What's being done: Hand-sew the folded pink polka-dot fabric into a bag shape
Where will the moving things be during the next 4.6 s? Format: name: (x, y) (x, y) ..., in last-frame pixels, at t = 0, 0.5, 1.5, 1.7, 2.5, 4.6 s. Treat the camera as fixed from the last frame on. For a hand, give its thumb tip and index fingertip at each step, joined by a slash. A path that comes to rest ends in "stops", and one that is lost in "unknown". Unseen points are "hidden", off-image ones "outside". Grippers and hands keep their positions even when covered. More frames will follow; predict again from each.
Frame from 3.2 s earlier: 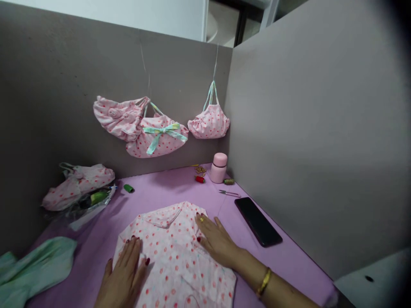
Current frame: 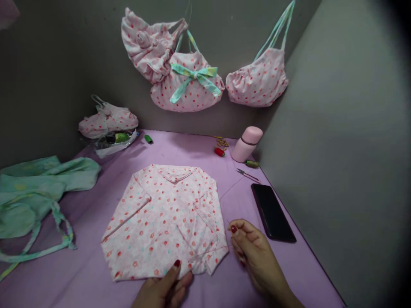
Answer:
sewing needle with thread: (229, 228) (191, 267) (191, 266) (190, 265) (190, 266) (200, 252)
left hand: (183, 263)/(179, 262) (185, 264)/(184, 265) (185, 265)/(185, 264) (185, 265)/(185, 264) (186, 266)/(183, 267) (186, 265)/(186, 270)
right hand: (228, 230)/(226, 236) (199, 271)/(187, 274) (200, 271)/(185, 277) (199, 270)/(184, 274) (197, 266)/(190, 274) (200, 251)/(194, 262)

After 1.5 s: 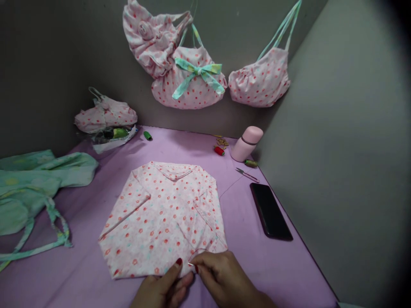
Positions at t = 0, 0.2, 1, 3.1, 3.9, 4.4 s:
sewing needle with thread: (191, 264) (191, 263) (190, 264) (201, 250) (186, 265) (185, 265)
left hand: (185, 263)/(185, 262) (185, 263)/(184, 262) (185, 264)/(183, 265) (186, 262)/(186, 268) (184, 265)/(181, 269) (185, 263)/(179, 268)
right hand: (200, 269)/(185, 274) (200, 267)/(184, 272) (197, 264)/(191, 271) (202, 249)/(196, 260) (195, 264)/(187, 271) (194, 267)/(184, 275)

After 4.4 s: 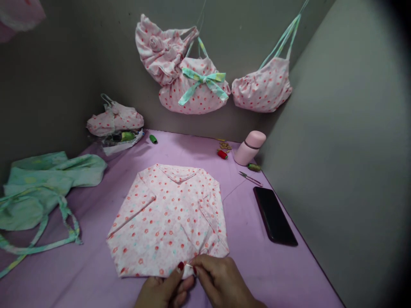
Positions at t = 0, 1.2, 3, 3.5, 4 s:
sewing needle with thread: (190, 265) (189, 265) hidden hidden (239, 222)
right hand: (198, 268)/(189, 275) (197, 266)/(192, 273) (188, 266)/(183, 262) (187, 253)/(184, 261) (235, 223)/(236, 227)

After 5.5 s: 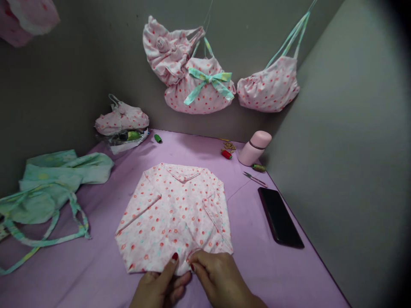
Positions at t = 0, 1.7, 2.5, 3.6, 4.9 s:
sewing needle with thread: (188, 262) hidden (224, 226) (184, 263) (181, 261)
right hand: (195, 263)/(191, 273) (184, 267)/(179, 267) (224, 226)/(223, 231) (192, 264)/(186, 276) (187, 267)/(181, 262)

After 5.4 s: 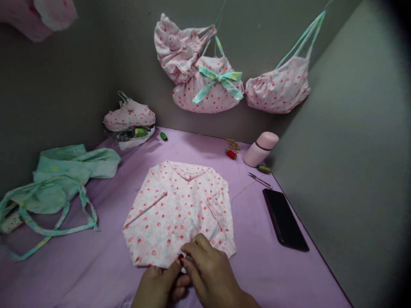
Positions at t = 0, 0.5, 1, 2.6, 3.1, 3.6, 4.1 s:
sewing needle with thread: (200, 246) (214, 234) (229, 220) (195, 226) (210, 211) (209, 227) (184, 258)
right hand: (188, 259)/(181, 259) (186, 256)/(178, 267) (229, 218)/(227, 224) (201, 226)/(198, 230) (208, 216)/(210, 222) (210, 225)/(210, 231) (192, 260)/(180, 266)

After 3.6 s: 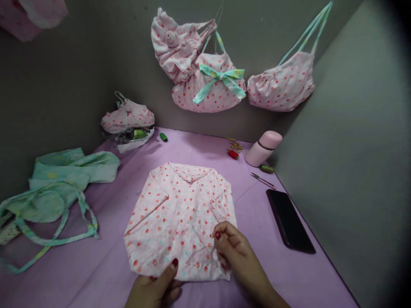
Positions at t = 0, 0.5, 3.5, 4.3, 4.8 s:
sewing needle with thread: (214, 234) (188, 265) (181, 257) (189, 258) (183, 266)
left hand: (183, 258)/(179, 266) (184, 262)/(183, 264) (186, 263)/(182, 269) (178, 261)/(177, 265) (178, 259)/(175, 279)
right hand: (215, 232)/(214, 237) (196, 267)/(185, 274) (186, 257)/(180, 267) (193, 258)/(188, 268) (192, 269)/(180, 280)

